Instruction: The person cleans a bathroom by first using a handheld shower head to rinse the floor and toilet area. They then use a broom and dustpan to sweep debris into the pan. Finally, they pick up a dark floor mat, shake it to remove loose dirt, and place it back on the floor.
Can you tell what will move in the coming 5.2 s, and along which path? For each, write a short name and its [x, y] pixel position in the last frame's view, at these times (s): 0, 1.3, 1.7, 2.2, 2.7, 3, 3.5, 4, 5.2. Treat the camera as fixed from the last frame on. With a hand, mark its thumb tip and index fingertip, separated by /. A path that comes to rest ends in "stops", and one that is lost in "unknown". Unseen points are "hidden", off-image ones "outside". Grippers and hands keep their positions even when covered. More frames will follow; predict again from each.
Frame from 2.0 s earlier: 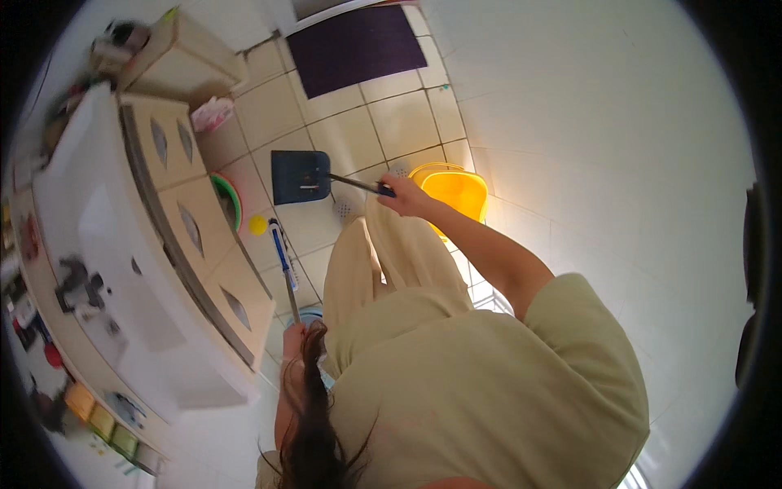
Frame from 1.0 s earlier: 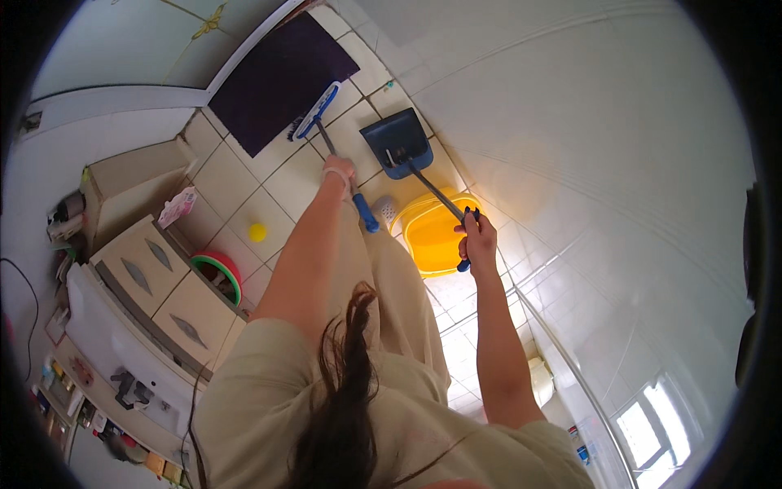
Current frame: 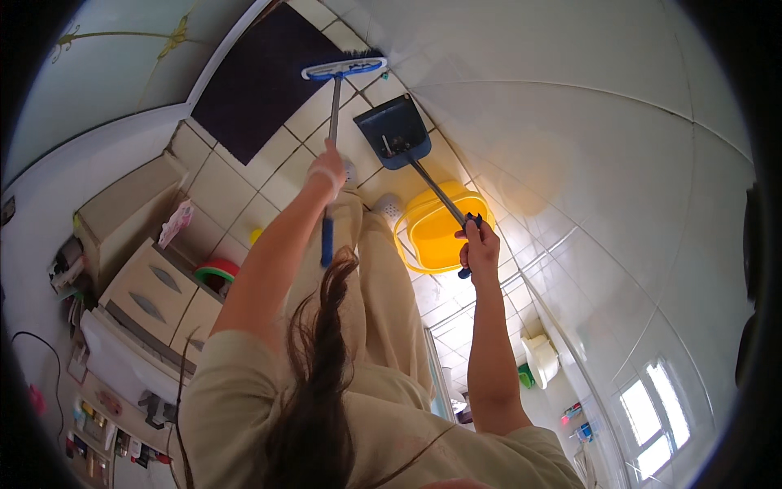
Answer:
blue and white broom: [336, 104] [370, 178] [315, 196] [271, 193] [268, 192] [268, 195] [271, 184] [268, 183] [275, 182]
left hand: [335, 167]/[324, 143] [358, 243]/[347, 221] [310, 291]/[300, 271] [279, 301]/[272, 288] [281, 269]/[273, 261] [284, 249]/[275, 242] [284, 239]/[275, 232] [287, 239]/[277, 231] [291, 239]/[279, 229]
right hand: [472, 223]/[466, 222] [479, 237]/[474, 236] [482, 240]/[496, 223] [350, 114]/[349, 89] [328, 108]/[333, 86] [378, 127]/[370, 108] [346, 80]/[357, 73] [350, 130]/[351, 128] [364, 81]/[370, 61]

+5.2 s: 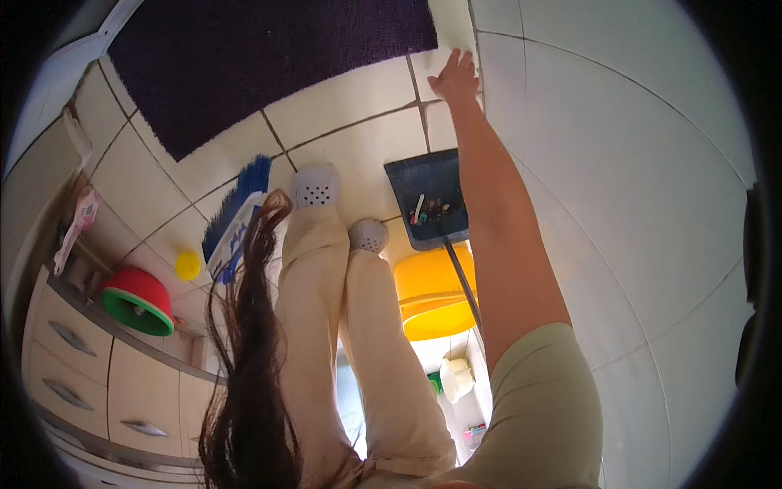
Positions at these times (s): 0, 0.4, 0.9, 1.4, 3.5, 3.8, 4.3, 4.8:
blue and white broom: [232, 248] [256, 234] [327, 306] [370, 250] [253, 351] [169, 246] [193, 347] [345, 278]
dark blue long-handled dustpan: [434, 208] [434, 208] [434, 208] [438, 227] [365, 223] [386, 207] [379, 221] [406, 209]
small yellow ball with a stem: [187, 265] [187, 265] [187, 265] [187, 265] [248, 289] [253, 158] [410, 328] [474, 258]
left hand: [274, 390]/[247, 360] [303, 443]/[269, 414] [346, 384]/[322, 360] [389, 324]/[383, 306] [277, 373]/[262, 358] [201, 286]/[196, 277] [186, 394]/[169, 381] [293, 330]/[286, 297]
right hand: [430, 81]/[455, 55] [378, 234]/[388, 215] [495, 450]/[538, 414] [526, 435]/[555, 420] [409, 458]/[416, 446] [418, 474]/[424, 455] [436, 473]/[434, 457] [476, 460]/[467, 454]

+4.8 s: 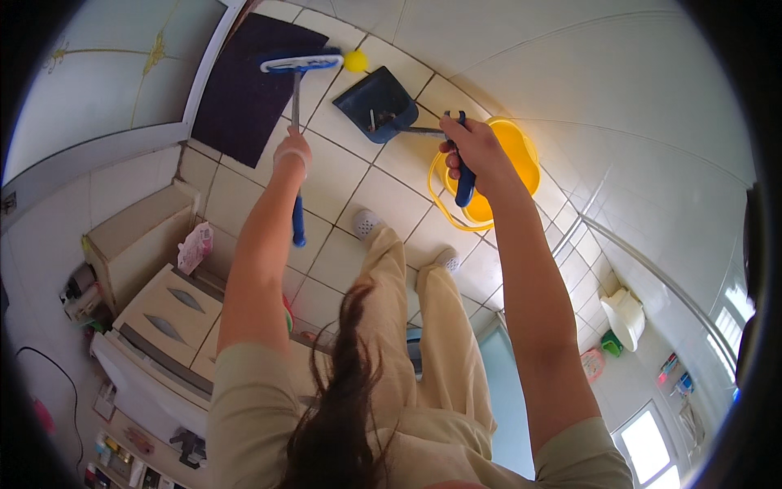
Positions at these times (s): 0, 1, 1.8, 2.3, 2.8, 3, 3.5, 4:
blue and white broom: [296, 98] [373, 150] [474, 342] [605, 359] [629, 352] [623, 355] [630, 343] [627, 352]
dark blue long-handled dustpan: [381, 109] [419, 138] [566, 272] [593, 343] [580, 370] [561, 385] [528, 404] [508, 405]
small yellow ball with a stem: [356, 61] hidden [613, 364] [617, 387] [607, 402] [591, 412] [553, 429] [538, 418]
left hand: [298, 150]/[286, 132] [343, 212]/[336, 198] [418, 419]/[415, 406] [585, 377]/[584, 373] [632, 349]/[633, 348] [631, 347]/[632, 347] [644, 333]/[646, 332] [644, 340]/[644, 338]
right hand: [443, 122]/[446, 137] [453, 174]/[449, 180] [554, 430]/[557, 413] [562, 426]/[561, 418] [572, 427]/[572, 421] [562, 426]/[565, 420] [554, 409]/[558, 405] [549, 390]/[554, 394]

